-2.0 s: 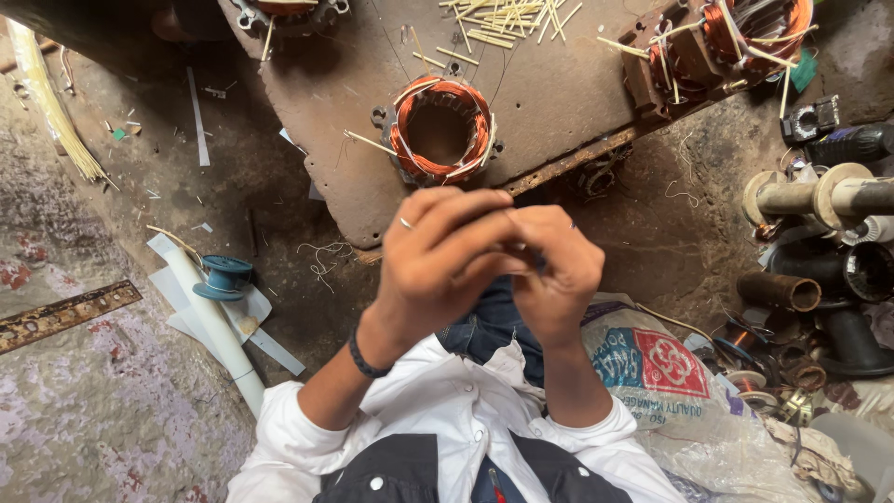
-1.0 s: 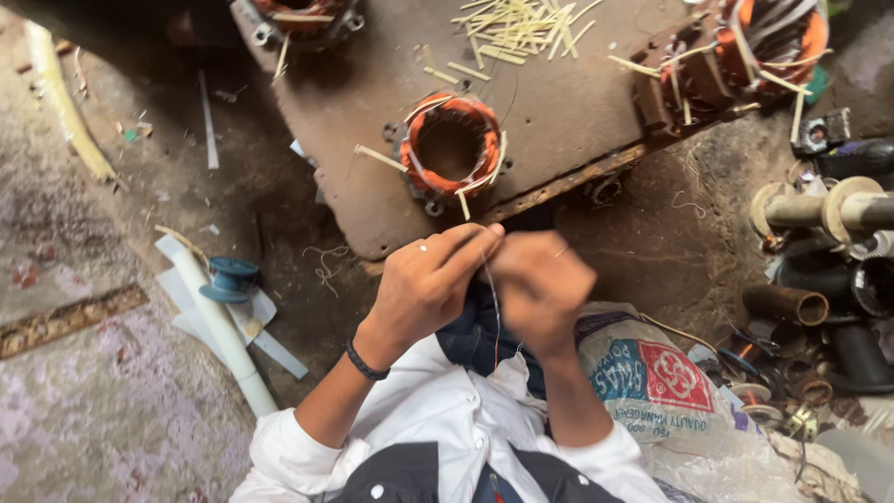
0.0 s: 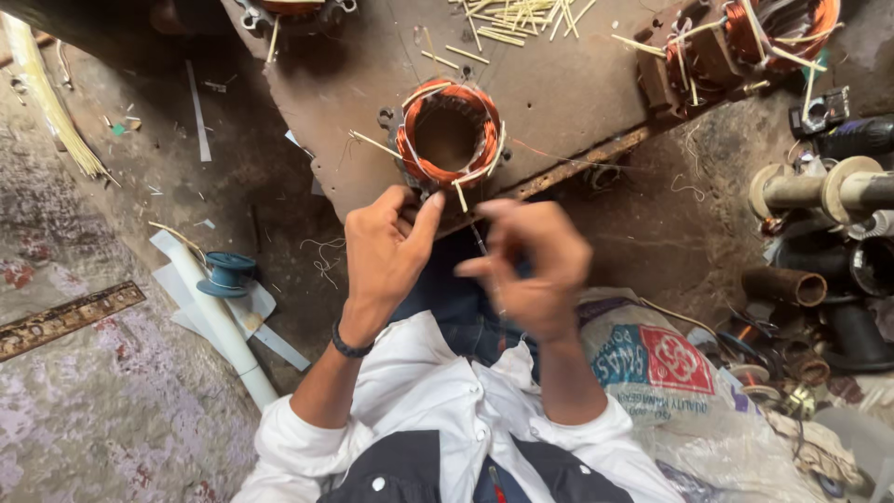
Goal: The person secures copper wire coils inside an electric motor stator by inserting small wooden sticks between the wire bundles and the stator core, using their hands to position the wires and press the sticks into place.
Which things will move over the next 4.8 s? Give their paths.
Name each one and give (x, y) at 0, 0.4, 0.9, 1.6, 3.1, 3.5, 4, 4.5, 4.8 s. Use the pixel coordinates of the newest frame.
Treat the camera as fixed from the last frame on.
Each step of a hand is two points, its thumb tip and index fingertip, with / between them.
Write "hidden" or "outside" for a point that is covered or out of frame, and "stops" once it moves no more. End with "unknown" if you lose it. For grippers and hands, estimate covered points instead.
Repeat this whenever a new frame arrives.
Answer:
stator with copper coils: (448, 134) (443, 156) (456, 148) (453, 144) (448, 154) (443, 149) stops
left hand: (438, 202)/(424, 214) (442, 230)/(432, 223) (509, 229)/(525, 213) (494, 229)/(515, 214) (493, 239)/(501, 227) (488, 238)/(502, 224) (491, 242)/(497, 228) (505, 243)/(503, 223) (497, 243)/(515, 219)
right hand: (518, 236)/(519, 222) (539, 203)/(532, 200) (553, 218)/(540, 221) (518, 238)/(524, 234) (525, 243)/(528, 245) (525, 235)/(531, 234) (522, 242)/(526, 239) (627, 245)/(617, 247) (544, 255)/(562, 235)

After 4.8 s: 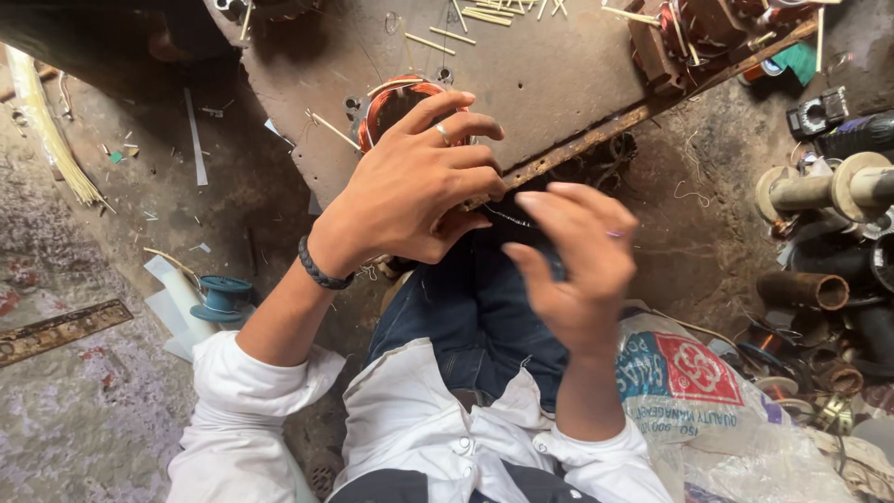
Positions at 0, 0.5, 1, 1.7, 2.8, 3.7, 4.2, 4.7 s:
stator with copper coils: (412, 127) (417, 128) (418, 133) (418, 126) (416, 128) (432, 138) stops
thin cream stick: hidden hidden hidden hidden hidden (427, 203) (437, 203) (452, 192)
left hand: (476, 226)/(491, 198) (475, 206)/(477, 200) (470, 210)/(470, 205) (471, 202)/(467, 197) (473, 210)/(477, 199) (384, 219)/(372, 152) (421, 210)/(432, 193) (414, 200)/(434, 182)
right hand: (523, 233)/(539, 210) (499, 210)/(505, 207) (502, 211)/(508, 208) (502, 205)/(506, 202) (493, 219)/(494, 213) (479, 224)/(481, 196) (475, 208)/(473, 232) (438, 206)/(517, 111)

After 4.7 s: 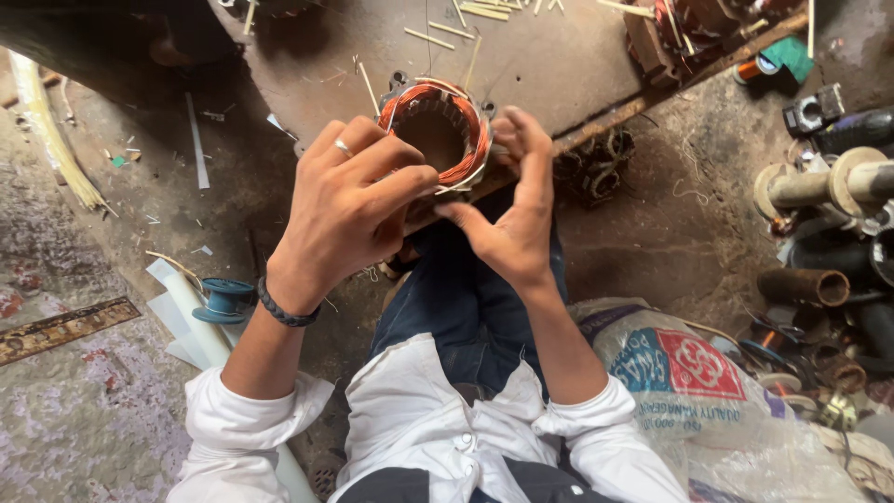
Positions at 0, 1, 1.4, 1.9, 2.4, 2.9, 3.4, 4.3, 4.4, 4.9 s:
stator with copper coils: (434, 134) (412, 115) stops
thin cream stick: (450, 189) (429, 147) (445, 134) stops
thin cream stick: (451, 29) (451, 29) (451, 29) (451, 29) (435, 26) (536, 46) (559, 214) (552, 227) (555, 226) (532, 233)
left hand: (412, 197)/(432, 178) (408, 144)/(403, 142) (427, 156)/(418, 161) (425, 161)/(422, 150) (384, 239)/(406, 213) (400, 183)/(411, 179) (490, 233)/(489, 223) (499, 240)/(497, 235) (500, 241)/(498, 235) (511, 245)/(513, 191)
right hand: (436, 204)/(513, 109) (452, 130)/(452, 126) (466, 112)/(461, 106) (471, 119)/(466, 118) (453, 26)/(458, 18) (542, 51)/(534, 50) (553, 222)/(557, 208) (543, 222)/(548, 220) (547, 226)/(553, 218) (527, 225)/(532, 223)

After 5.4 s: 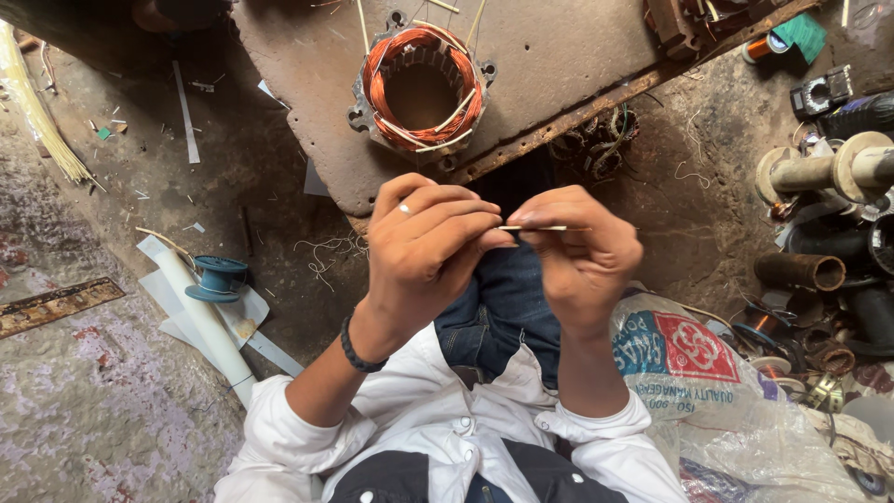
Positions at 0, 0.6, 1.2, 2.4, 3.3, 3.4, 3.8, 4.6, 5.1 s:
stator with copper coils: (423, 88) (423, 88) (423, 88) (423, 88) (424, 96) (422, 95) (423, 101) stops
thin cream stick: (534, 228) (532, 227) (508, 293) (441, 177) hidden hidden hidden hidden hidden
left hand: (509, 235)/(492, 215) (517, 246)/(501, 203) (547, 364)/(544, 356) (408, 161)/(409, 152) (498, 174)/(504, 168) (501, 174)/(505, 168) (490, 184)/(500, 171) (481, 188)/(498, 175) (483, 192)/(500, 178)
right hand: (528, 220)/(533, 218) (521, 221)/(526, 217) (501, 309)/(508, 272) (523, 245)/(513, 211) (564, 152)/(542, 168) (561, 155)/(542, 165) (509, 180)/(516, 172) (523, 187)/(528, 181) (520, 191)/(526, 194)

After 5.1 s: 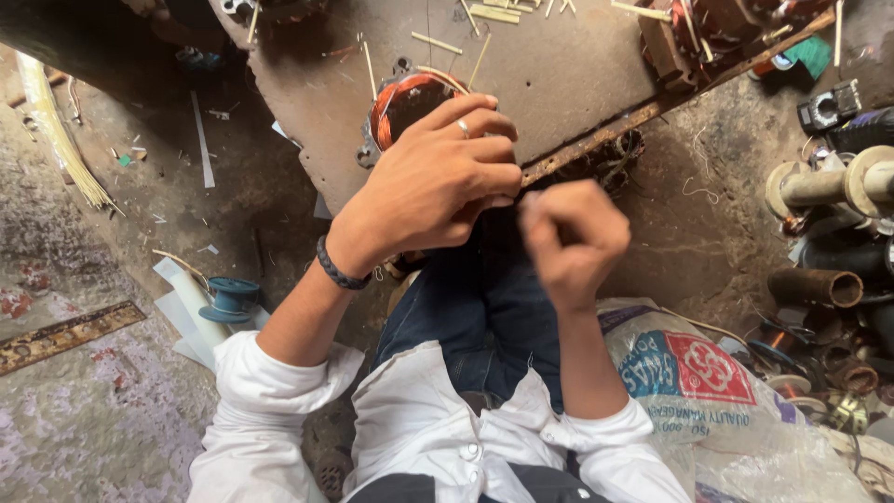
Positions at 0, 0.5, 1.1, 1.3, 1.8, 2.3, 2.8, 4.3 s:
left hand: (485, 206)/(500, 192) (482, 209)/(498, 193) (483, 209)/(498, 194) (487, 212)/(494, 195) (479, 214)/(494, 198) (496, 218)/(500, 190) (486, 205)/(494, 195) (479, 209)/(474, 202)
right hand: (521, 204)/(526, 207) (517, 210)/(522, 210) (517, 207)/(521, 205) (519, 214)/(524, 214) (518, 213)/(519, 215) (643, 177)/(645, 172) (512, 205)/(524, 191) (515, 200)/(517, 198)

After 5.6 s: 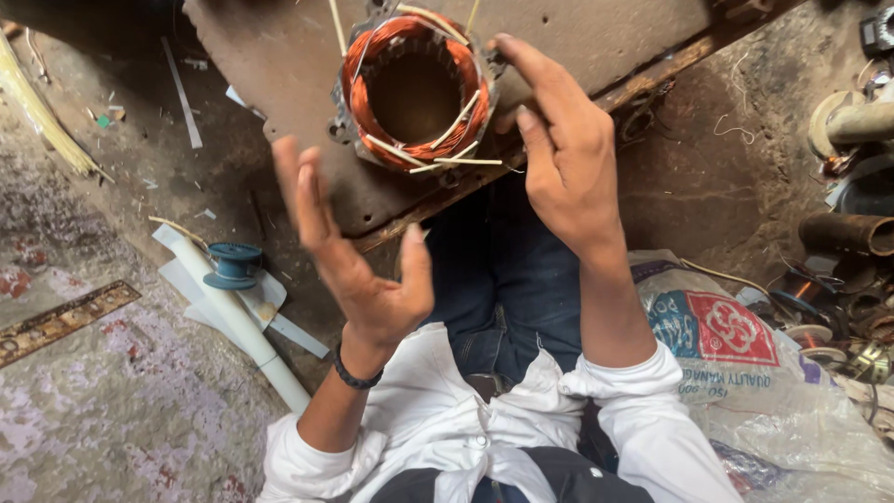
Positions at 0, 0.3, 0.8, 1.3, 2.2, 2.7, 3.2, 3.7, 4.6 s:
stator with copper coils: (416, 92) (437, 86) (446, 82) (454, 90) (458, 92) (452, 87) stops
thin cream stick: (468, 161) (468, 161) (456, 173) (465, 176) hidden hidden hidden hidden (438, 152)
left hand: (408, 225)/(311, 173) (399, 200)/(323, 94) (439, 175)/(453, 149) (422, 183)/(448, 164) (459, 148)/(432, 149) (417, 144)/(410, 136) (394, 98)/(398, 92) (358, 138)/(404, 108) (375, 159)/(365, 86)
right hand: (532, 113)/(519, 47) (544, 161)/(544, 123) (499, 193)/(496, 203) (549, 157)/(556, 157) (520, 124)/(545, 89) (510, 127)/(531, 103) (438, 141)/(442, 130) (438, 141)/(440, 134) (500, 140)/(516, 103)

